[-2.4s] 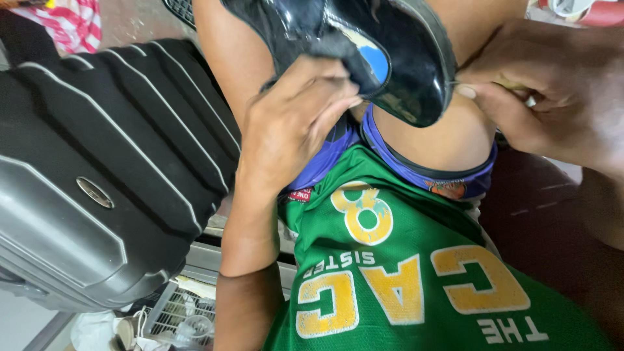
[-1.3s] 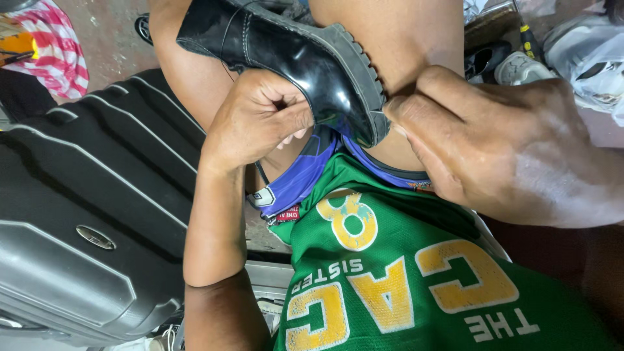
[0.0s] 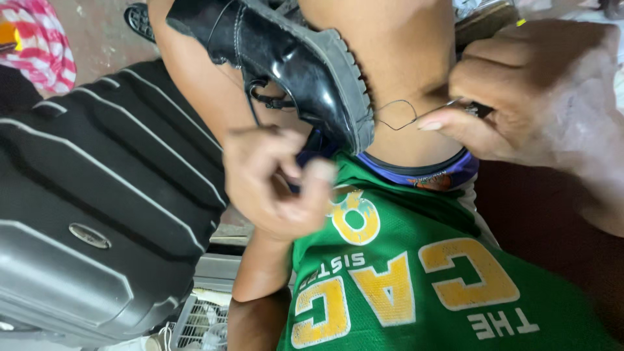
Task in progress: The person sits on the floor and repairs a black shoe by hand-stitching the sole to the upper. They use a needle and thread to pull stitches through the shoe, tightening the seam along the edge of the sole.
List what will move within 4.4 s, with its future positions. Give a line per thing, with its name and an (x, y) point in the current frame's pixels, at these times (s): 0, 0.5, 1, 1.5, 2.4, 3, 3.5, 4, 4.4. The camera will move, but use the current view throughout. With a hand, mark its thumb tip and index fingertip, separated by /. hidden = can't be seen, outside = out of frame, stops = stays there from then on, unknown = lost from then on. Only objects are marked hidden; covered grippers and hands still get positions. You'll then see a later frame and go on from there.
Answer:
black leather shoe: (285, 60) (285, 60) (285, 60) (285, 60) (276, 71) (299, 70) (298, 68) (283, 66) (293, 60)
brass-handled stitching awl: (458, 103) (427, 111) (412, 120) (398, 128) (455, 125) (421, 113) (413, 114) (435, 120) (421, 121)
black thread: (398, 115) (339, 132) (381, 137) (343, 135) (385, 112) (243, 117) (268, 135) (389, 104) (295, 129)
left hand: (329, 150)/(298, 128) (324, 129)/(316, 122) (297, 131)/(299, 103) (396, 152)/(349, 83) (283, 123)/(292, 109) (221, 140)/(216, 177) (142, 143)/(157, 169) (307, 125)/(292, 115) (279, 130)/(271, 138)
right hand: (429, 127)/(474, 97) (391, 117)/(381, 101) (409, 168)/(407, 156) (368, 143)/(375, 131) (404, 168)/(396, 102) (367, 151)/(381, 81) (366, 141)/(379, 76) (419, 170)/(411, 62) (387, 154)/(398, 112)

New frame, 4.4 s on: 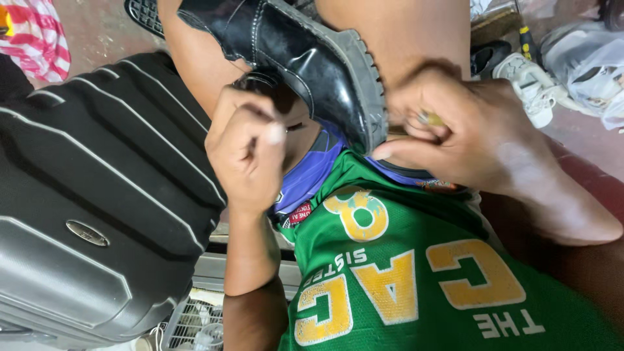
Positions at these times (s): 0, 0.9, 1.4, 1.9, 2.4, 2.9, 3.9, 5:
black leather shoe: (297, 54) (281, 50) (286, 62) (291, 54) (292, 53) (295, 55) (307, 68) (291, 72)
brass-handled stitching awl: (425, 117) (394, 130) (380, 121) (369, 113) (372, 114) (390, 105) (430, 87) (425, 103)
black thread: (297, 125) (244, 124) (244, 124) (244, 124) (244, 124) (244, 124) (212, 128) (208, 133)
left hand: (283, 123)/(275, 132) (333, 128)/(298, 114) (355, 163)/(313, 114) (361, 148)/(344, 100) (365, 145)/(337, 88) (371, 134)/(342, 91) (296, 110)/(281, 110) (282, 115)/(285, 106)
right hand: (391, 150)/(402, 108) (340, 124)/(364, 130) (412, 101)/(412, 98) (416, 119)/(387, 106) (418, 129)/(397, 109) (372, 114)/(380, 111) (393, 102)/(400, 91) (396, 114)/(407, 104)

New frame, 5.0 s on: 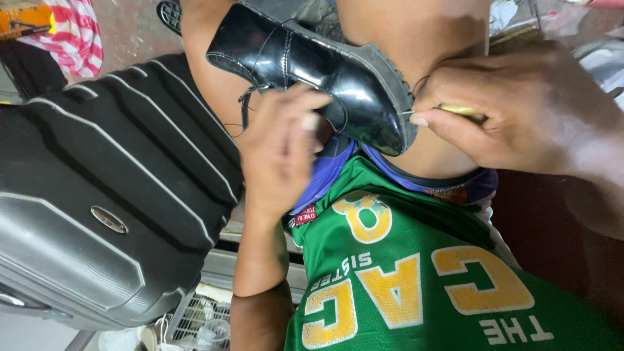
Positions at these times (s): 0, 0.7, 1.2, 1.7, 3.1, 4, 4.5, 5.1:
black leather shoe: (317, 73) (317, 75) (330, 72) (334, 78) (318, 59) (314, 69) stops
brass-handled stitching awl: (450, 110) (467, 91) (477, 82) (478, 84) (411, 104) (443, 127) (477, 128) (472, 123)
black thread: (232, 129) (222, 136) (277, 112) (232, 131) (235, 115) (413, 111) (412, 140) (398, 128)
left hand: (305, 116)/(309, 107) (316, 120)/(315, 109) (271, 123)/(276, 123) (331, 121)/(322, 118) (339, 109)/(319, 119) (376, 116)/(374, 107) (381, 142)/(371, 79) (432, 161)/(377, 55)
right hand: (420, 120)/(431, 110) (434, 105)/(434, 95) (447, 96)/(444, 89) (441, 94)/(441, 88) (430, 120)/(455, 93) (412, 143)/(425, 104) (446, 157)/(441, 149) (416, 102)/(424, 94)

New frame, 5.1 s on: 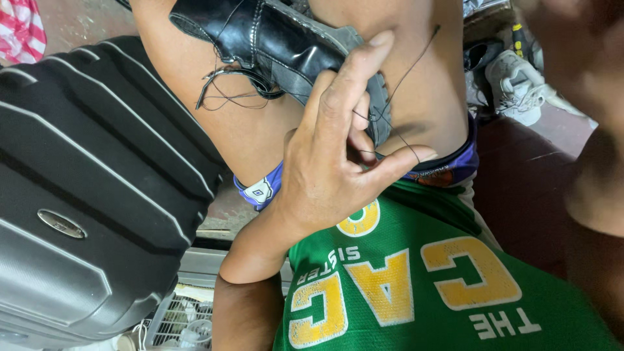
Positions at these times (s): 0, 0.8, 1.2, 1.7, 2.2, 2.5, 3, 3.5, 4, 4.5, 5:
black leather shoe: (278, 49) (278, 49) (278, 49) (278, 49) (278, 49) (278, 49) (278, 49) (278, 49) (278, 49) (278, 49) (301, 60)
brass-handled stitching awl: (466, 114) (459, 107) (516, 110) (486, 83) (466, 57) (498, 83) (472, 42) (411, 68) (400, 61) (391, 55) (398, 63)
black thread: (392, 122) (395, 139) (342, 109) (348, 101) (260, 121) (260, 116) (241, 113) (221, 117) (421, 91) (234, 72) (424, 91)
left hand: (429, 156)/(372, 42) (427, 158)/(343, 27) (286, 108)/(293, 92) (307, 112)/(303, 117) (141, 155)/(171, 166) (203, 137)/(205, 133) (198, 135)/(191, 132) (303, 106)/(286, 109) (244, 131)/(266, 139) (296, 98)/(298, 94) (316, 96)/(306, 82)
right hand: (410, 93)/(418, 84) (497, 94)/(482, 79) (500, 125)/(477, 69) (432, 65)/(426, 31) (424, 86)/(410, 50) (411, 103)/(404, 63) (423, 62)/(416, 49) (375, 88)/(395, 83) (482, 46)/(479, 56) (444, 96)/(437, 96) (463, 80)/(464, 69)

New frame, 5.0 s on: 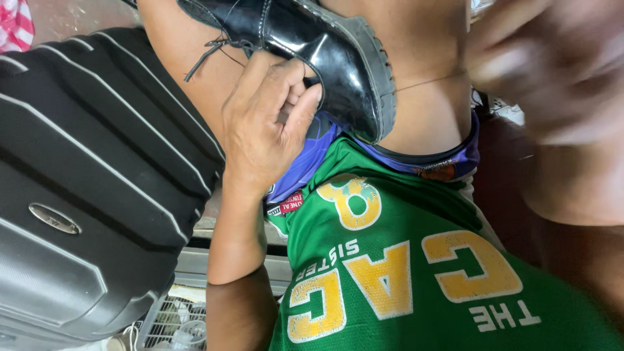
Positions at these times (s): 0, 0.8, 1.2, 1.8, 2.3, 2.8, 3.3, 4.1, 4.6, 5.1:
black leather shoe: (304, 41) (296, 37) (309, 31) (309, 47) (316, 45) (322, 24) (298, 36) (304, 26) (301, 35) (312, 52)
brass-handled stitching awl: (400, 51) (416, 64) (401, 48) (446, 44) (456, 64) (466, 42) (428, 66) (385, 92) (412, 87) (442, 81)
black thread: (424, 83) (382, 76) (331, 100) (252, 137) (399, 87) hidden hidden (400, 75) (328, 102) (270, 124)
left hand: (317, 85)/(307, 70) (334, 73)/(329, 76) (346, 78)/(328, 91) (229, 112)/(242, 125) (338, 97)/(328, 88) (335, 90)/(309, 100) (363, 131)/(349, 84) (373, 127)/(349, 88) (376, 117)/(349, 77) (196, 137)/(195, 143)
right hand: (463, 74)/(463, 64) (380, 75)/(399, 89) (350, 48)/(388, 58) (422, 52)/(428, 72) (431, 73)/(437, 93) (440, 49)/(449, 73) (441, 99)/(428, 90) (427, 106)/(404, 84) (389, 95)/(395, 88) (403, 79)/(408, 69)

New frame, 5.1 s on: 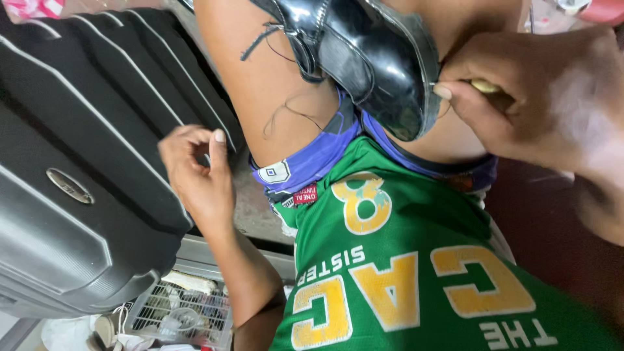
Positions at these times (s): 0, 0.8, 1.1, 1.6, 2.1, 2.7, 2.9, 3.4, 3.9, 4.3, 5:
black leather shoe: (363, 51) (363, 51) (347, 42) (349, 28) (340, 24) (370, 5) stops
brass-handled stitching awl: (478, 86) (483, 84) (486, 82) (490, 78) (494, 74) (513, 105) (474, 110) (508, 82) (429, 128) (451, 116) (508, 83)
black thread: (291, 115) (342, 101) (430, 77) (432, 71) (438, 86) (454, 80) (454, 94) (459, 84) (445, 106) (490, 84) (420, 110)
left hand: (212, 122)/(209, 128) (307, 91)/(317, 96) (352, 86)/(339, 106) (355, 94)/(339, 114) (349, 86)/(345, 89) (435, 102)/(437, 91) (405, 80)/(403, 75) (446, 88)/(451, 68) (390, 65)/(386, 56) (360, 75)/(370, 28) (433, 116)/(430, 15)
right hand: (437, 80)/(443, 70) (442, 90)/(448, 80) (439, 115)/(444, 100) (452, 110)/(448, 98) (453, 96)/(518, 63) (453, 110)/(503, 94) (451, 118)/(470, 102) (466, 76)/(473, 70) (443, 113)/(442, 103) (483, 116)/(478, 103) (457, 93)/(464, 83)

